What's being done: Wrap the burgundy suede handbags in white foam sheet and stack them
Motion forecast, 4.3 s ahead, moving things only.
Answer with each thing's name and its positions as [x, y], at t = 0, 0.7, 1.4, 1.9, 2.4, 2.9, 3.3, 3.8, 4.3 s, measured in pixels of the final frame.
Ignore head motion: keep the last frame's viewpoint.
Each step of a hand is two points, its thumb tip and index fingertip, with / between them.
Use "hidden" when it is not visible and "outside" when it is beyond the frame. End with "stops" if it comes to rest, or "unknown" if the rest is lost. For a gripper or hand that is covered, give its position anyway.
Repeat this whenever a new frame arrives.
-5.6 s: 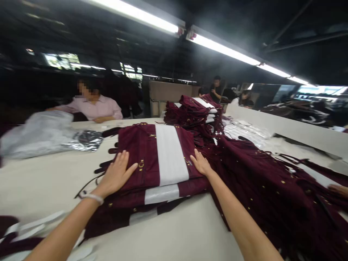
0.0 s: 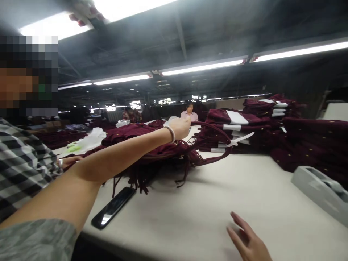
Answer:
burgundy suede handbag: [160, 151] [190, 206] [208, 238] [202, 232] [228, 147] [226, 182] [212, 219] [210, 216] [197, 213]
left hand: [187, 129]/[187, 124] [171, 181]/[166, 176] outside [163, 194]/[166, 194] [173, 118]/[178, 115] [168, 162]/[170, 157] [169, 231]/[167, 217] [190, 201]/[185, 190] [253, 199]/[246, 193]
right hand: [231, 230]/[231, 216] [254, 230]/[248, 222] [255, 188]/[258, 190] outside [313, 156]/[307, 156] [302, 185]/[292, 185] [278, 234]/[275, 222] [259, 221]/[275, 237] [269, 221]/[268, 227]

